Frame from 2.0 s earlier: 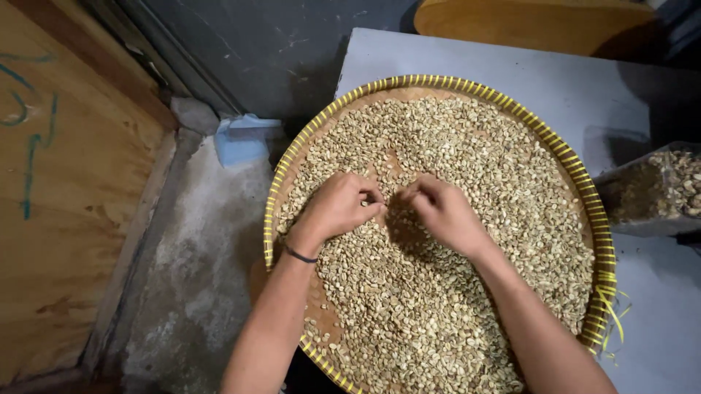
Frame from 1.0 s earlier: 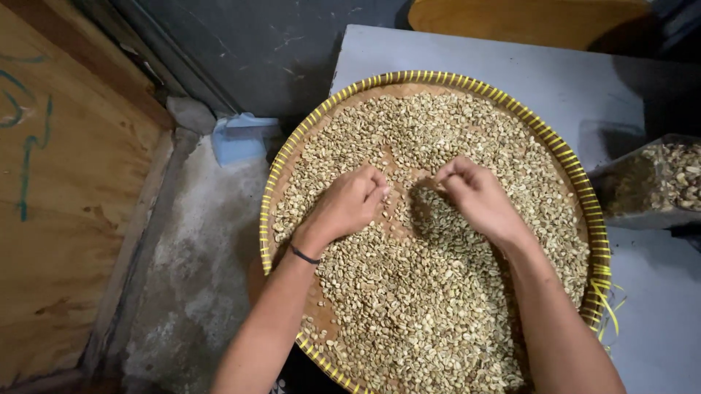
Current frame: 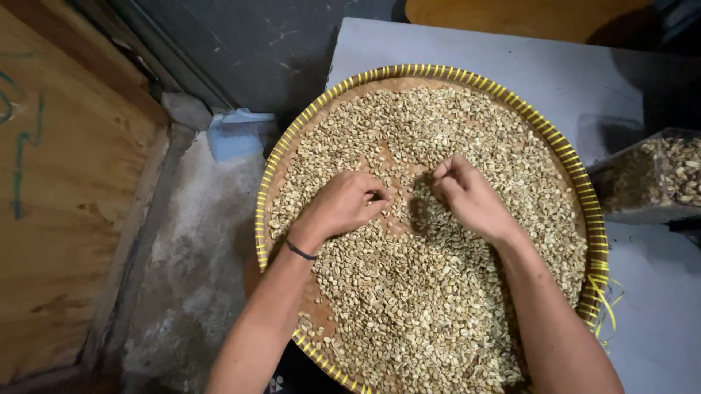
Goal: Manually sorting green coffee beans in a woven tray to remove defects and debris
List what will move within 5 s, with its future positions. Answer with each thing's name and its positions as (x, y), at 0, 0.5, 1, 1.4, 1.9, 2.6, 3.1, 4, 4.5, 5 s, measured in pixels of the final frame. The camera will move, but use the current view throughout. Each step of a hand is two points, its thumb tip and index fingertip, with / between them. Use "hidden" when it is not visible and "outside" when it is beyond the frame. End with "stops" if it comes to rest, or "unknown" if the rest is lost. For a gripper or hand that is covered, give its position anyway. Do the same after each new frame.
left hand: (381, 204)/(388, 204) (353, 152)/(361, 152) (353, 189)/(356, 185) (351, 202)/(355, 201) (333, 154)/(340, 159) (346, 196)/(346, 196) (350, 168)/(352, 172) (366, 205)/(370, 204) (366, 207)/(365, 208) (379, 201)/(375, 206)
right hand: (443, 184)/(436, 182) (413, 219)/(411, 215) (433, 191)/(422, 190) (433, 180)/(413, 190) (369, 208)/(362, 202) (436, 176)/(440, 177) (385, 207)/(376, 198) (447, 176)/(438, 174) (419, 216)/(419, 215) (426, 199)/(416, 207)

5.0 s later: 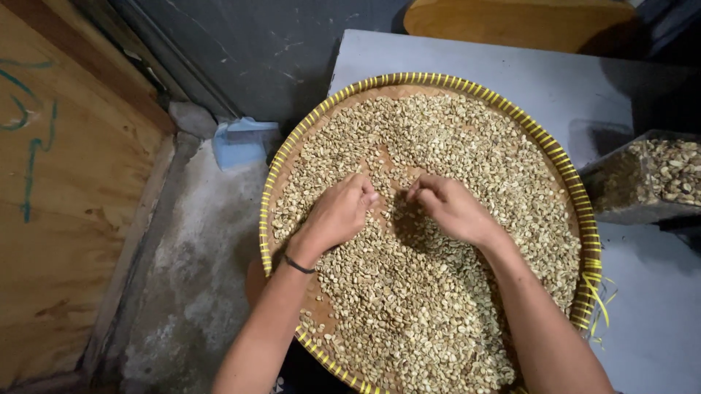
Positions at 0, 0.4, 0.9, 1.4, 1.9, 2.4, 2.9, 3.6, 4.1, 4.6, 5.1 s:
handful of defective coffee beans: hidden (353, 193) (346, 192) (387, 215) (479, 200) (595, 182) outside hidden hidden hidden hidden
left hand: (376, 202)/(372, 207) (361, 171)/(372, 175) (349, 167)/(360, 168) (388, 183)/(412, 186) (511, 234)/(503, 196) (489, 205)/(482, 173) (485, 227)/(479, 186) (398, 177)/(371, 147) (383, 165)/(362, 144) (392, 165)/(407, 153) (401, 172)/(414, 170)
right hand: (421, 200)/(411, 208) (394, 216)/(387, 206) (398, 201)/(399, 206) (395, 199)/(392, 210) (454, 183)/(426, 178) (657, 136)/(645, 185) outside (424, 164)/(444, 130) (353, 274)/(359, 218) (449, 189)/(433, 181) (448, 159)/(448, 156)

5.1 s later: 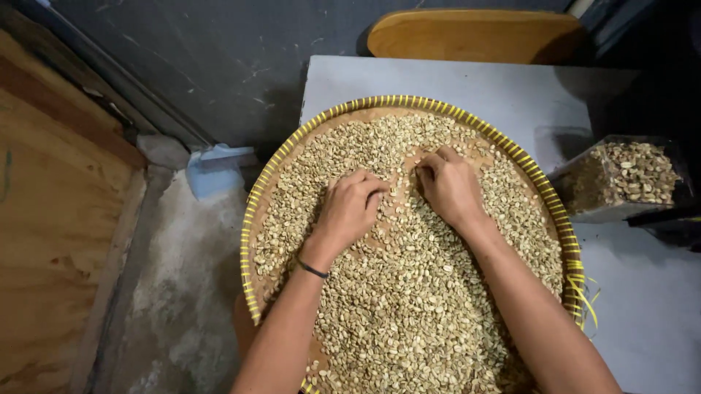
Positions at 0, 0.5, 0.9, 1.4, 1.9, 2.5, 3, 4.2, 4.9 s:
left hand: (377, 196)/(389, 192) (390, 203)/(388, 201) (372, 180)/(372, 177) (365, 186)/(368, 189) (378, 209)/(375, 212) (373, 207)/(376, 207) (381, 209)/(385, 209) (381, 202)/(385, 202) (384, 199)/(385, 198)
right hand: (422, 176)/(421, 173) (425, 181)/(427, 182) (421, 159)/(404, 165) (399, 182)/(401, 178) (427, 179)/(422, 190) (416, 246)/(419, 242) (430, 205)/(425, 210) (428, 168)/(418, 166) (425, 165)/(415, 163)

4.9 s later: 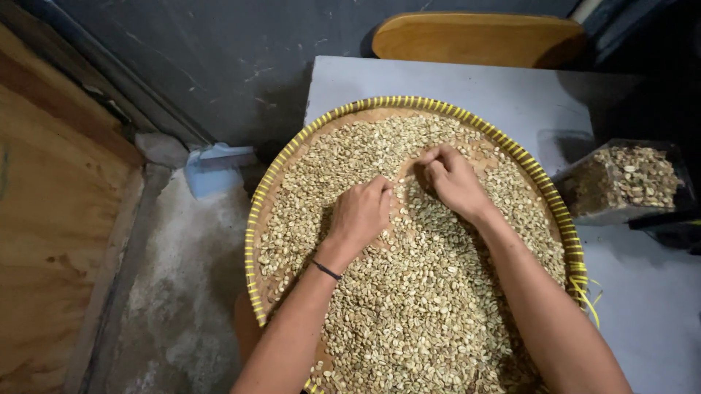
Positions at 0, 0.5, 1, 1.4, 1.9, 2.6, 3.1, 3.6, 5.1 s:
left hand: (389, 200)/(390, 200) (401, 223)/(405, 223) (404, 220)/(406, 220) (388, 202)/(393, 196) (393, 213)/(393, 211) (399, 223)/(394, 222) (418, 230)/(421, 225) (419, 223)/(420, 222) (424, 226)/(428, 226)
right hand: (431, 167)/(420, 165) (409, 195)/(412, 197) (432, 240)/(437, 230) (433, 199)/(434, 204) (444, 220)/(447, 215) (467, 199)/(454, 213) (447, 219)/(443, 221) (473, 203)/(463, 207) (483, 194)/(470, 203)

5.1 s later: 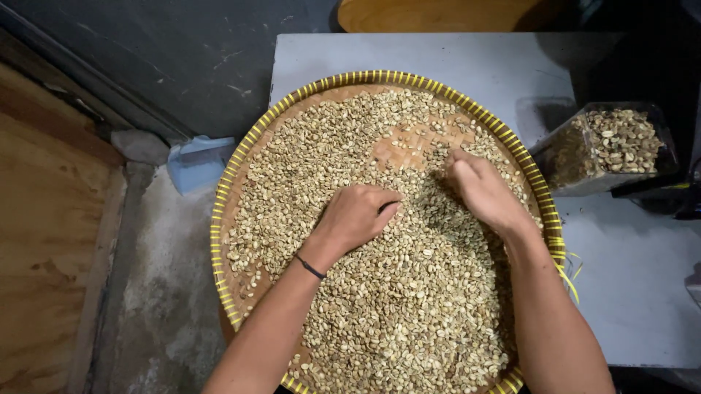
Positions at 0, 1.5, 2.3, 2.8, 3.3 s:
left hand: (393, 209)/(399, 207) (393, 192)/(387, 191) (390, 196)/(394, 192) (373, 198)/(381, 190) (381, 224)/(387, 221)
right hand: (455, 169)/(443, 180) (457, 161)/(442, 164) (436, 190)/(430, 181) (417, 206)/(410, 204) (420, 192)/(413, 196)

